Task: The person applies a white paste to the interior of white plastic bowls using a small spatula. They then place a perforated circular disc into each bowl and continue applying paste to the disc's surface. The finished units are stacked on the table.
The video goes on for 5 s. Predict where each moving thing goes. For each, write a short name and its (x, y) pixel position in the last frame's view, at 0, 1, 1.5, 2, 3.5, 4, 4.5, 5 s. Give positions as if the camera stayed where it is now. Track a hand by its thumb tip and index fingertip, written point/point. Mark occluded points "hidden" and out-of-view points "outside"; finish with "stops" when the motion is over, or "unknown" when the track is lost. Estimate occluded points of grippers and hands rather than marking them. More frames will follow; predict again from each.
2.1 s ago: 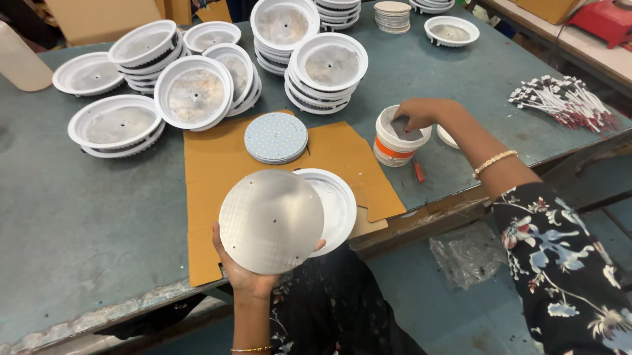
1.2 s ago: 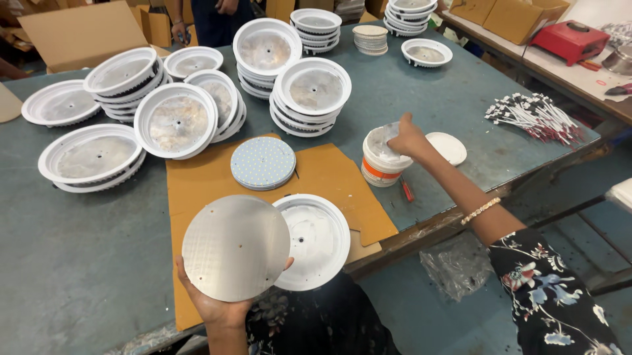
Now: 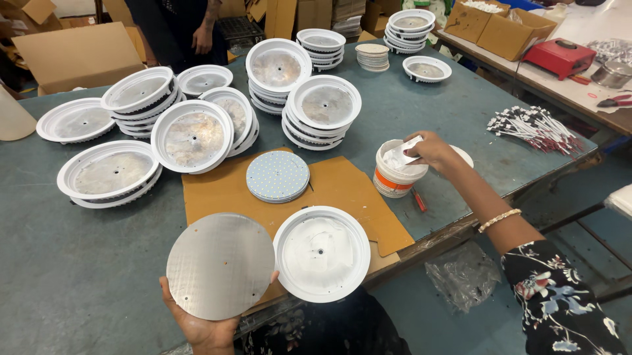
perforated metal LED disc: (220, 265) (251, 243) (258, 246) (294, 227) (317, 259) (313, 261) (296, 256) (293, 253)
small metal spatula: (407, 151) (424, 137) (424, 130) (339, 167) (338, 235) (322, 284) (315, 246) (327, 253)
left hand: (162, 284)/(196, 252) (192, 251)/(233, 219) (195, 257)/(239, 220) (243, 234)/(278, 204) (308, 261)/(311, 234) (290, 256)/(312, 242) (255, 254)/(286, 236) (262, 261)/(284, 239)
right hand: (406, 153)/(404, 142) (422, 136)/(424, 124) (421, 131)/(426, 113) (344, 164)/(348, 151) (332, 242)/(327, 228) (337, 293)/(323, 278) (337, 253)/(315, 241) (328, 256)/(319, 244)

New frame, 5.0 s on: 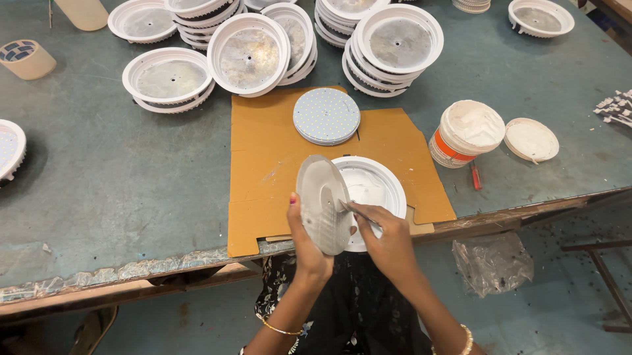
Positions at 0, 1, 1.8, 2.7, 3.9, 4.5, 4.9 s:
perforated metal LED disc: (324, 204) (323, 203) (326, 204) (323, 213) (320, 227) (309, 223) (302, 218)
small metal spatula: (359, 213) (355, 209) (331, 234) (340, 238) (346, 200) (338, 201) (332, 230)
left hand: (291, 204)/(318, 187) (302, 213)/(321, 194) (289, 197)/(321, 183) (282, 199)/(324, 188) (279, 214)/(324, 205) (268, 208)/(313, 198) (260, 200)/(304, 187)
right hand: (359, 217)/(353, 202) (347, 205)/(350, 200) (337, 239)/(322, 218) (351, 241)/(337, 225) (339, 204)/(335, 194) (345, 210)/(329, 196) (349, 239)/(325, 218)

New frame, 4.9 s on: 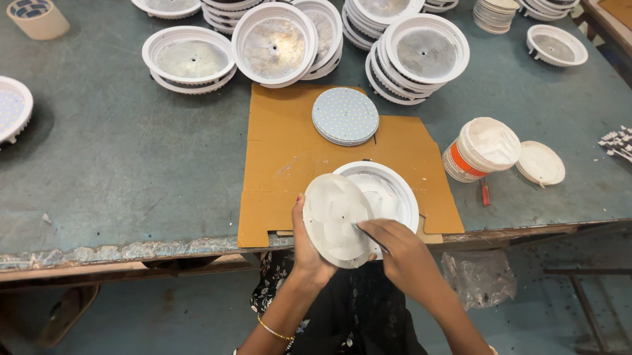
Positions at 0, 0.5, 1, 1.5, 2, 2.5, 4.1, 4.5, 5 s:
perforated metal LED disc: (339, 220) (332, 203) (380, 193) (385, 206) (385, 215) (232, 207) outside stops
small metal spatula: (369, 236) (343, 253) (449, 191) (455, 190) (463, 198) (472, 198) hidden (458, 202) (458, 220)
white plastic bowl: (376, 204) (376, 204) (376, 204) (376, 204) (372, 215) (227, 201) outside stops
left hand: (298, 196)/(342, 187) (288, 185)/(332, 171) (386, 221)/(383, 182) (382, 216)/(371, 192) (351, 227)/(341, 207) (206, 244)/(179, 226) (212, 199)/(219, 189) (300, 222)/(302, 214) (299, 238)/(303, 230)
right hand: (385, 246)/(364, 222) (355, 259)/(335, 235) (446, 194)/(449, 184) (455, 194)/(455, 184) (463, 203)/(463, 192) (467, 203)/(472, 192) unknown

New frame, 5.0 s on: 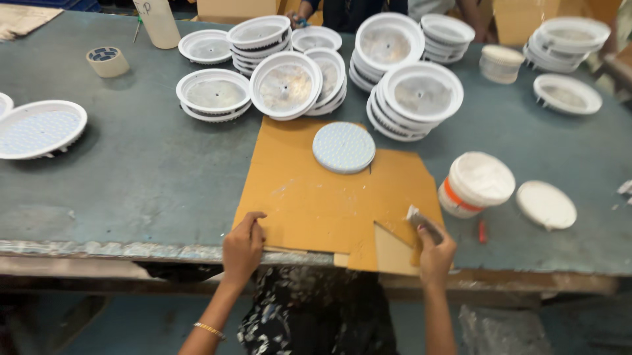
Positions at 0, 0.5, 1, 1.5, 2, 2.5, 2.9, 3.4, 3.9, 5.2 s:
small metal spatula: (424, 225) (421, 231) (379, 241) (373, 235) (386, 220) (377, 209) (381, 210) (384, 211) (466, 197) (468, 159)
white plastic bowl: (213, 91) (213, 91) (213, 91) (213, 91) (213, 91) (213, 91) (216, 80) (224, 84) (336, 221) (334, 218)
left hand: (257, 221)/(263, 215) (243, 235)/(248, 231) (234, 244)/(239, 240) (245, 226)/(249, 223) (213, 199)/(203, 183) (184, 84)/(185, 97) (196, 76)/(190, 78) (191, 92)/(189, 75) (305, 200)/(310, 184) (307, 200)/(309, 186)
right hand: (421, 227)/(423, 220) (417, 236)/(419, 226) (379, 247)/(382, 236) (371, 236)/(371, 223) (384, 224)/(387, 217) (376, 212)/(379, 205) (380, 213)/(381, 204) (383, 214)/(385, 206) (468, 198)/(466, 190) (466, 166)/(459, 148)

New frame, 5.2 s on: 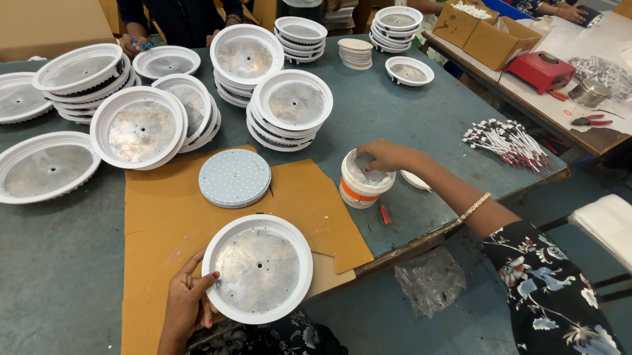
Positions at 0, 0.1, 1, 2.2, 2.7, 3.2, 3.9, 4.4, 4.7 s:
small metal spatula: (366, 164) (362, 168) (386, 149) (273, 240) (282, 268) (309, 244) (287, 247) (289, 309) (304, 291)
white plastic bowl: (258, 268) (258, 268) (261, 266) (271, 258) (272, 258) (285, 265) (292, 269) (293, 258) (290, 255)
left hand: (215, 276)/(214, 252) (215, 276)/(214, 251) (218, 273)/(217, 249) (218, 257)/(213, 259) (224, 249)/(220, 240) (238, 260)/(241, 239) (259, 268)/(258, 238) (250, 241)/(256, 223) (245, 239)/(255, 222)
right hand: (367, 171)/(356, 154) (366, 174)/(355, 157) (382, 149)/(389, 139) (281, 253)/(265, 233) (293, 281)/(275, 267) (308, 242)/(314, 243) (281, 255)/(279, 240) (297, 308)/(270, 300) (321, 288)/(302, 280)

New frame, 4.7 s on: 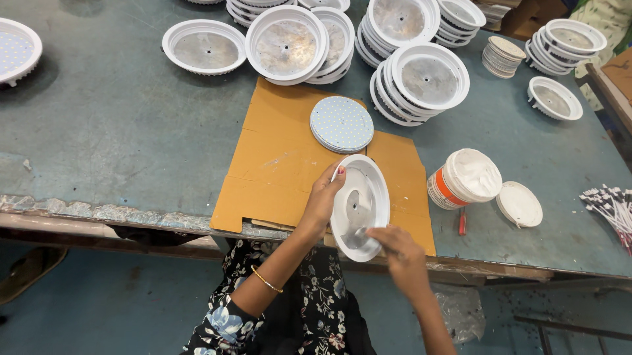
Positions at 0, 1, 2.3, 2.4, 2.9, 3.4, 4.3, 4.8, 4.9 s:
small metal spatula: (367, 237) (361, 247) (381, 214) (377, 201) (346, 214) (341, 221) (363, 230) (353, 242) (366, 236)
white plastic bowl: (359, 207) (357, 214) (346, 217) (347, 219) (352, 217) (355, 217) (351, 216) (353, 211) (353, 210)
left hand: (343, 170)/(352, 162) (345, 200)/(345, 178) (322, 200)/(323, 182) (324, 202)/(324, 184) (327, 196)/(331, 180) (329, 192)/(334, 179) (324, 191)/(328, 178) stops
right hand: (383, 243)/(371, 227) (357, 244)/(361, 248) (371, 215)/(374, 212) (370, 203)/(374, 206) (348, 214)/(345, 199) (349, 235)/(338, 215) (368, 239)/(354, 223) (363, 243)/(355, 229) (367, 238)/(360, 225)

